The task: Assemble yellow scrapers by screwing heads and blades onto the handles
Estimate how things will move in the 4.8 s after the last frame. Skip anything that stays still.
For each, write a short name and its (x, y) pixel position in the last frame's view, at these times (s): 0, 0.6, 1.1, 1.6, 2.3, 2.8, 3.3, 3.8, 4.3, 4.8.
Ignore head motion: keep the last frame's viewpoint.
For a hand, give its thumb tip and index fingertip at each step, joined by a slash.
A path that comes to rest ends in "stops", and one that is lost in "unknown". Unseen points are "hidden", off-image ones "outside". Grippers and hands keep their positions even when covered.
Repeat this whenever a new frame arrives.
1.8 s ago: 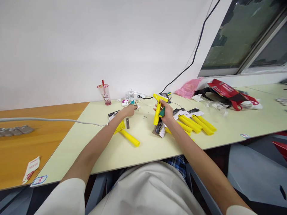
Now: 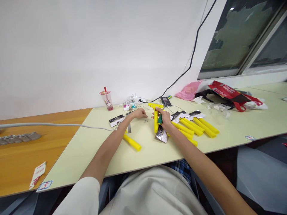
yellow scraper: (156, 116) (156, 117) (153, 119) (153, 120) (151, 121) (152, 120) (151, 117) (143, 106) (138, 105) (139, 108)
green and yellow screwdriver: (161, 118) (160, 118) (159, 120) (158, 121) (157, 122) (158, 120) (158, 120) (162, 116) (158, 110) (156, 110)
left hand: (148, 118)/(145, 117) (144, 109)/(144, 109) (151, 105)/(152, 105) (154, 108)/(154, 108) (152, 111)/(152, 107) (151, 108)/(150, 110) (150, 105)/(148, 108) (140, 94)/(138, 97) (136, 93)/(134, 95) (138, 95)/(136, 97)
right hand: (154, 107)/(158, 109) (154, 107)/(157, 109) (151, 110)/(153, 111) (151, 111)/(150, 111) (149, 113)/(149, 113) (151, 111)/(151, 111) (152, 107)/(151, 111) (162, 103)/(162, 109) (155, 108)/(160, 107) (154, 107)/(159, 106)

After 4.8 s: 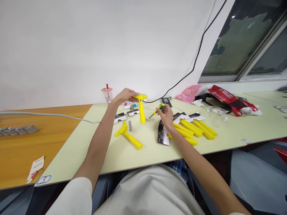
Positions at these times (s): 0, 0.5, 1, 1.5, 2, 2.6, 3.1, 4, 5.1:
yellow scraper: (141, 107) (143, 112) (141, 110) (144, 109) (151, 111) (157, 115) (156, 118) (157, 118) (153, 119)
green and yellow screwdriver: (158, 109) (158, 110) (162, 108) (159, 110) (153, 113) (151, 113) (150, 115) (149, 117) (144, 104)
left hand: (142, 94)/(139, 96) (144, 100)/(142, 101) (143, 99)/(140, 101) (145, 97)/(142, 99) (151, 98)/(149, 101) (156, 102)/(151, 104) (153, 107)/(150, 109) (150, 118)/(152, 114) (151, 111)/(144, 109)
right hand: (156, 107)/(161, 106) (155, 108)/(159, 107) (160, 104)/(165, 105) (158, 105)/(163, 107) (152, 108)/(153, 110) (150, 109)/(152, 110) (149, 110)/(151, 112) (149, 114)/(156, 111) (148, 117)/(150, 111)

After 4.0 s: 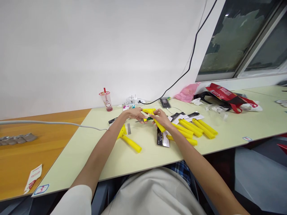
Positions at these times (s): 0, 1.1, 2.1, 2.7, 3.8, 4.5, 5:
yellow scraper: (156, 120) (152, 120) (147, 113) (147, 111) (145, 102) (154, 125) (148, 123)
green and yellow screwdriver: (148, 119) (142, 106) (141, 102) (140, 102) (137, 96) (135, 99) (135, 107)
left hand: (148, 120)/(150, 116) (149, 113)/(142, 111) (148, 109)/(142, 108) (145, 110)/(142, 108) (144, 103)/(140, 102) (141, 111)/(141, 109) (136, 116)/(139, 114)
right hand: (147, 116)/(154, 113) (147, 119)/(148, 113) (151, 119)/(142, 110) (151, 120)/(140, 111) (153, 109)/(143, 103) (147, 113)/(141, 107) (142, 116)/(137, 111)

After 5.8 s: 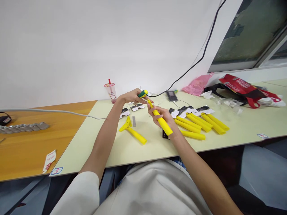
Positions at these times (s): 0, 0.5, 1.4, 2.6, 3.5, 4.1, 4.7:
yellow scraper: (159, 117) (182, 130) (189, 141) (179, 145) (178, 147) (160, 149) (158, 145)
green and yellow screwdriver: (142, 94) (150, 96) (159, 99) (170, 110) (166, 116) (142, 142) (128, 111)
right hand: (153, 107)/(148, 103) (180, 115)/(177, 105) (195, 129)/(190, 118) (177, 128)/(175, 121) (173, 127)/(166, 124) (151, 135)/(149, 131) (152, 133)/(151, 129)

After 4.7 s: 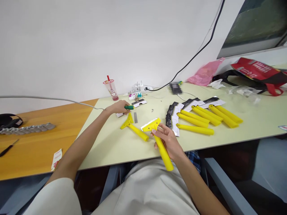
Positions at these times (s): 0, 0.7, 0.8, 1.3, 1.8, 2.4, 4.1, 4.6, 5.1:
yellow scraper: (160, 142) (159, 142) (159, 142) (165, 139) (165, 141) (165, 142) (168, 137) (168, 137) (170, 135)
green and yellow screwdriver: (129, 107) (129, 106) (131, 105) (155, 108) (149, 107) (149, 109) (156, 113) (153, 98) (150, 81)
black and white packaging card: (121, 113) (120, 112) (122, 110) (123, 107) stops
left hand: (129, 113)/(128, 112) (130, 114)/(126, 111) (133, 113)/(128, 110) (164, 121)/(161, 118) (159, 121)/(157, 116) (160, 124)/(156, 117) (162, 123)/(158, 121) unknown
right hand: (152, 131)/(152, 125) (151, 132)/(152, 128) (151, 132)/(152, 127) (157, 130)/(165, 123) (155, 131)/(164, 122) (156, 131)/(164, 123) (167, 124)/(172, 120) (166, 124)/(172, 120) (170, 121)/(178, 119)

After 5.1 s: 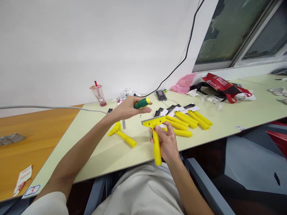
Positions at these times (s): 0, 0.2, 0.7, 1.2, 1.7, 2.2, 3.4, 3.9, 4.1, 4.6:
yellow scraper: (156, 139) (158, 138) (162, 136) (162, 135) (162, 135) (162, 134) (148, 113) stops
green and yellow screwdriver: (137, 89) (135, 83) (141, 87) (141, 94) (142, 96) (142, 94) hidden (138, 89) stops
right hand: (155, 126)/(163, 124) (158, 124)/(164, 123) (163, 121)/(167, 121) (163, 121)/(167, 121) (163, 121)/(167, 122) (163, 121)/(167, 121) (146, 105)/(151, 105) stops

